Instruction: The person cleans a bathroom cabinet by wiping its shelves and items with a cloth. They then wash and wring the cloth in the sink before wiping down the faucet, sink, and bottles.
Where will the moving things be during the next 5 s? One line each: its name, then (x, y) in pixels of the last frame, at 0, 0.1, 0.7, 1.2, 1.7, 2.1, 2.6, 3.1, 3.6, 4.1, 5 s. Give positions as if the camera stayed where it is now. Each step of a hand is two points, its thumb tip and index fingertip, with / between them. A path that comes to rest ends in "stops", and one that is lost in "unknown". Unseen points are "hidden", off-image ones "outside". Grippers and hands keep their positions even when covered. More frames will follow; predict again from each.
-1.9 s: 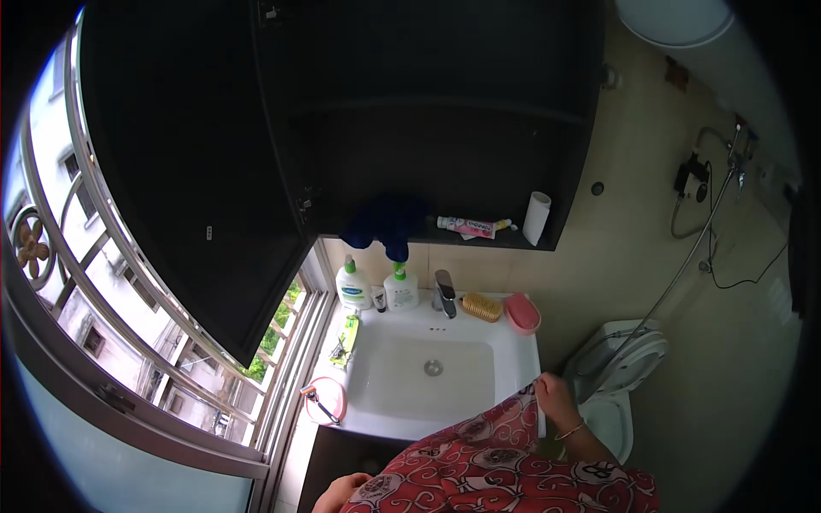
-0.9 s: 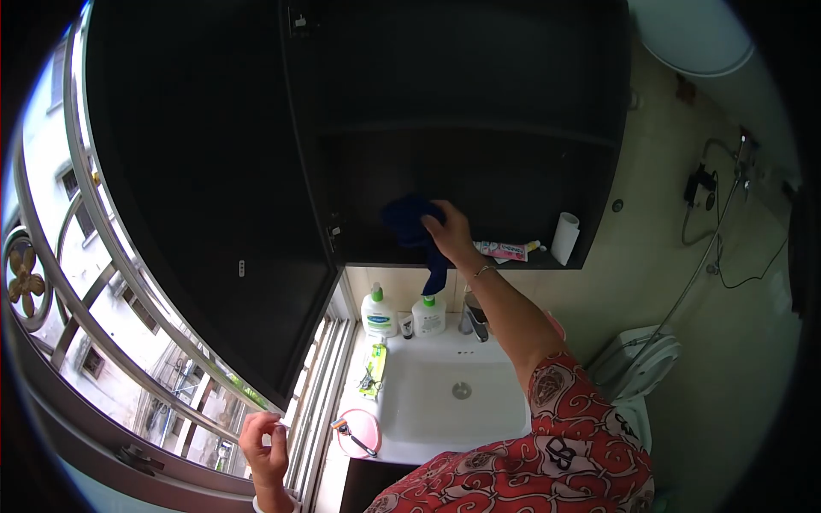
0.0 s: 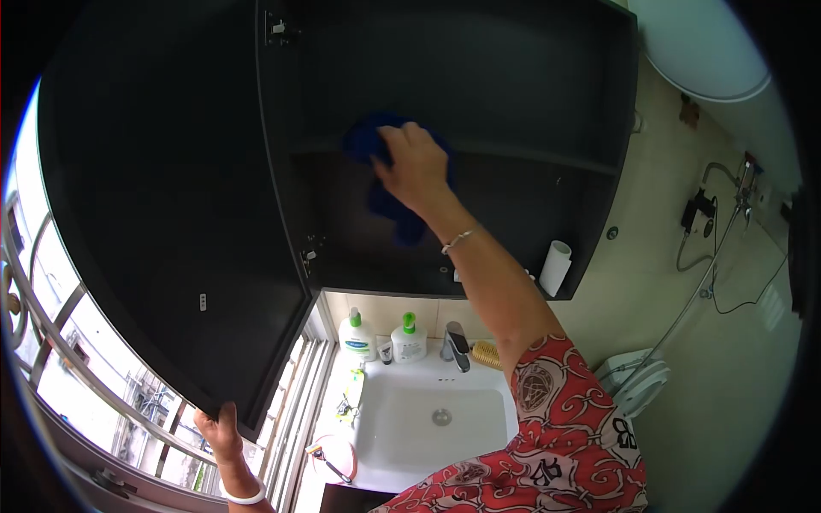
blue cloth: (387, 167) (367, 158) (527, 137) (333, 146) (533, 28) (359, 25) (567, 50) (382, 116) (292, 181) (327, 265) (500, 290)
black cabinet door: (173, 218) (171, 214) (171, 230) (171, 221) (166, 213) (168, 213) (188, 233) (185, 252) (182, 258) (185, 296) (231, 244)
left hand: (228, 403)/(227, 393) (226, 402)/(224, 391) (223, 404)/(224, 397) (230, 406)/(229, 400) (225, 406)/(220, 390) (224, 410)/(210, 393) (215, 413)/(204, 399) (223, 412)/(206, 389) (225, 408)/(214, 388) (226, 405)/(208, 379) (279, 443)/(246, 423)
right hand: (389, 154)/(396, 132) (373, 155)/(375, 133) (516, 125)/(525, 118) (316, 133)/(311, 123) (525, 15)/outside (335, 56)/(310, 34) (569, 53)/(579, 31) (404, 119)/(396, 97) (313, 188)/(305, 151) (323, 276)/(324, 251) (502, 291)/(507, 266)

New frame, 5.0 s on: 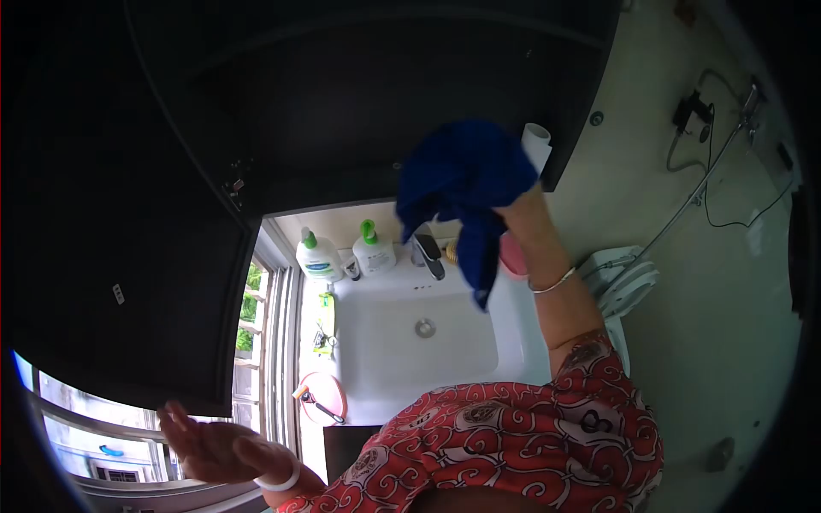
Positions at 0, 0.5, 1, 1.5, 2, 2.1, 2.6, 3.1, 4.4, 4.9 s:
blue cloth: (467, 186) (586, 136) (593, 126) (576, 184) (561, 144) (554, 164) (507, 94) (507, 111) (503, 104) (531, 90)
pink toothpaste tube: (452, 171) (470, 171) (376, 168) (338, 174) stops
yellow toothbrush: (491, 163) (494, 162) (407, 164) (397, 162) stops
white paper roll: (536, 145) (536, 145) (536, 145) (536, 145) (500, 138) (453, 132) (340, 186) (381, 189) stops
left hand: (223, 447)/(178, 440) (466, 184)/(462, 150) (375, 182)/(371, 159) (529, 160)/(507, 122) (508, 144)/(482, 121) (461, 138)/(431, 114) (345, 201)/(319, 172) (382, 199)/(370, 174) (373, 199)/(369, 177) (373, 192)/(369, 172)
right hand: (468, 188)/(473, 155) (592, 133)/(601, 113) (594, 118)/(606, 100) (580, 178)/(582, 163) (576, 157)/(569, 119) (568, 162)/(565, 129) (524, 106)/(527, 67) (491, 60)/(511, 25) (496, 58)/(498, 22) (524, 67)/(541, 46)

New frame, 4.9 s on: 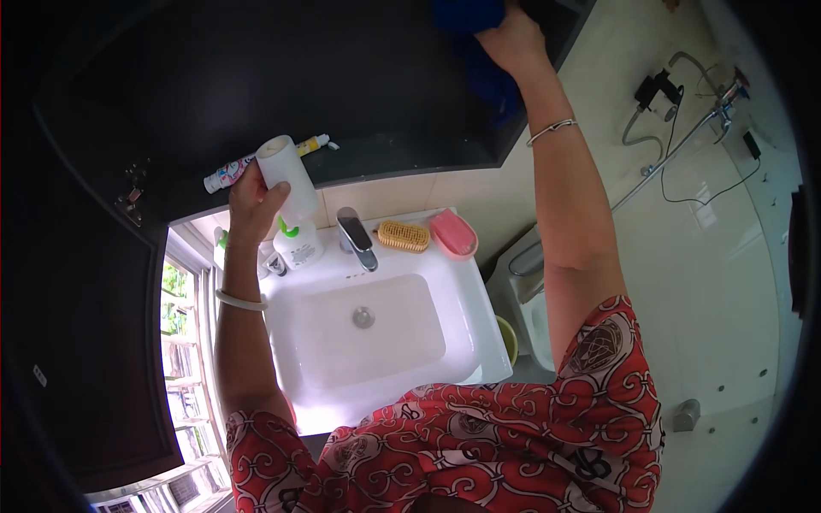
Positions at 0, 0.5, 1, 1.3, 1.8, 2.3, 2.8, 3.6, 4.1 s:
blue cloth: (481, 51) (475, 112) (457, 89) (466, 96) (460, 87) (462, 91) (434, 96) (392, 109) (389, 90)
right hand: (476, 24)/(498, 2) (521, 38)/(499, 53) (466, 10)/outside (490, 16)/outside (473, 7)/outside (483, 12)/outside (424, 55)/(425, 19) (389, 123)/(371, 93) (382, 70)/(361, 35)

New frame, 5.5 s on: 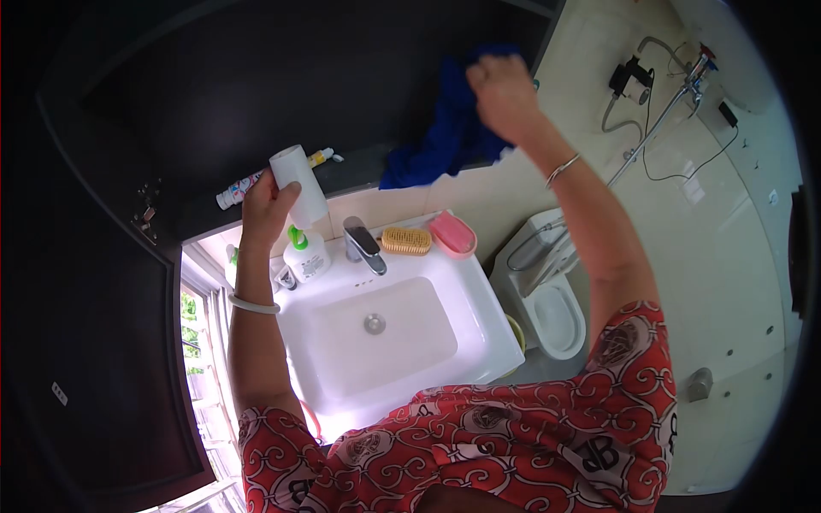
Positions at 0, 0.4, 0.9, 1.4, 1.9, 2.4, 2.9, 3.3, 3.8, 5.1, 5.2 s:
blue cloth: (449, 128) (442, 154) (431, 184) (442, 183) (433, 187) (429, 205) (434, 206) (434, 206) (392, 176) (378, 192) (386, 191)
right hand: (481, 91)/(476, 72) (467, 151)/(461, 126) (439, 165)/(450, 146) (429, 140)/(434, 140) (414, 157)/(406, 142) (422, 180)/(426, 159) (423, 150)/(443, 137) (382, 155)/(376, 141) (374, 113)/(366, 103) (362, 150)/(351, 143) (390, 142)/(385, 135)

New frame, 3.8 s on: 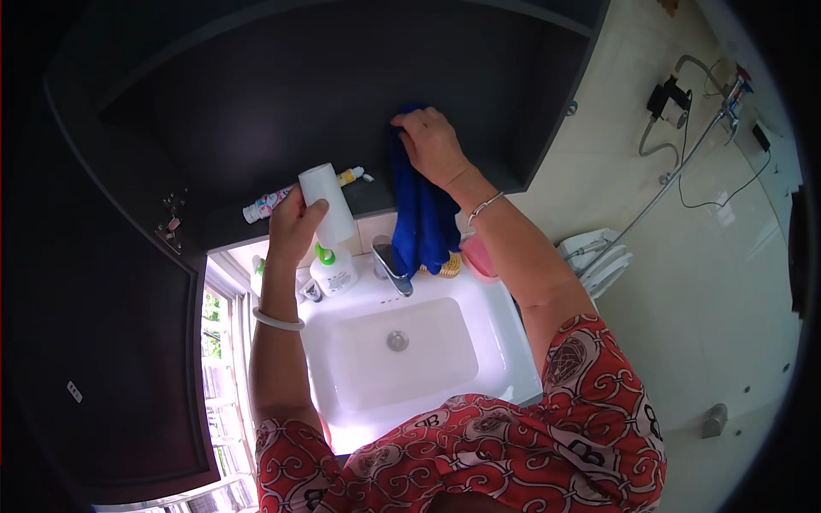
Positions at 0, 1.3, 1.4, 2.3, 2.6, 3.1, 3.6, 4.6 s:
blue cloth: (419, 205) (406, 218) (415, 216) (459, 216) (418, 233) (455, 228) (454, 282) (437, 352)
white paper roll: (327, 203) (326, 201) (326, 203) (327, 204) (327, 203) (306, 221) (336, 318) (403, 365)
left hand: (322, 202)/(322, 189) (322, 200)/(320, 189) (322, 198)/(321, 186) (323, 202)/(322, 188) (320, 198)/(325, 185) (291, 224)/(295, 200) (330, 325)/(313, 289) (393, 370)/(404, 346)
right hand: (405, 134)/(398, 124) (393, 172)/(382, 163) (422, 163)/(417, 156) (455, 163)/(474, 158) (398, 191)/(400, 180) (469, 167)/(476, 166) (464, 258)/(461, 260) (428, 351)/(407, 319)

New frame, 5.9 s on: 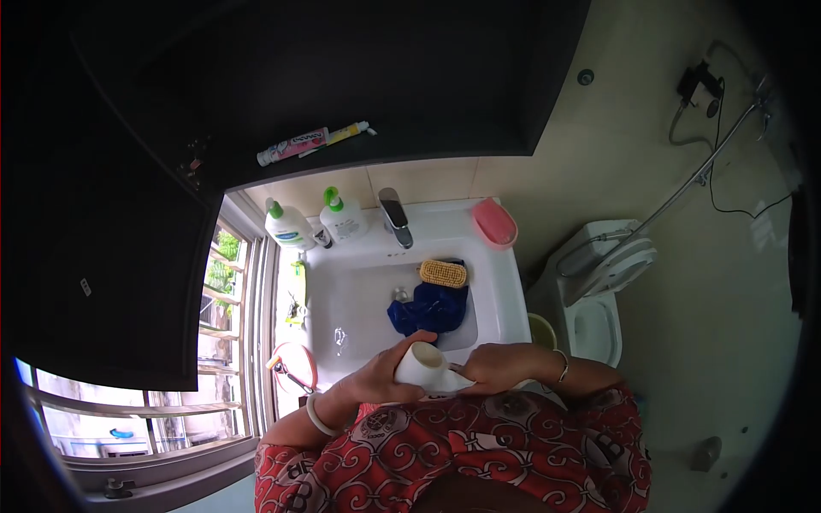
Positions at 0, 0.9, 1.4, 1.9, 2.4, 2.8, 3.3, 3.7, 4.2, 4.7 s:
white paper roll: (422, 366) (473, 102) (480, 106) (480, 106) (480, 106) (480, 106) hidden hidden hidden hidden
torn white paper sheet: (453, 381) (603, 287) (580, 238) (447, 265) (395, 331) (312, 377) (312, 391) (301, 397) (286, 411) (316, 416)
left hand: (422, 396)/(431, 335) (488, 110)/(458, 75) (487, 173)/(468, 135) (423, 269)/(400, 213) (387, 343)/(381, 309) (237, 364)/(265, 314) (265, 362)/(271, 323) (271, 370)/(272, 333) (272, 381)/(268, 343) (298, 378)/(289, 338)
right hand: (462, 395)/(465, 383) (602, 302)/(594, 284) (579, 243)/(572, 231) (532, 215)/(556, 182) (404, 315)/(398, 304) (359, 337)/(339, 316) (347, 315)/(340, 293) (329, 319)/(325, 299) (314, 333)/(310, 313) (341, 327)/(338, 307)

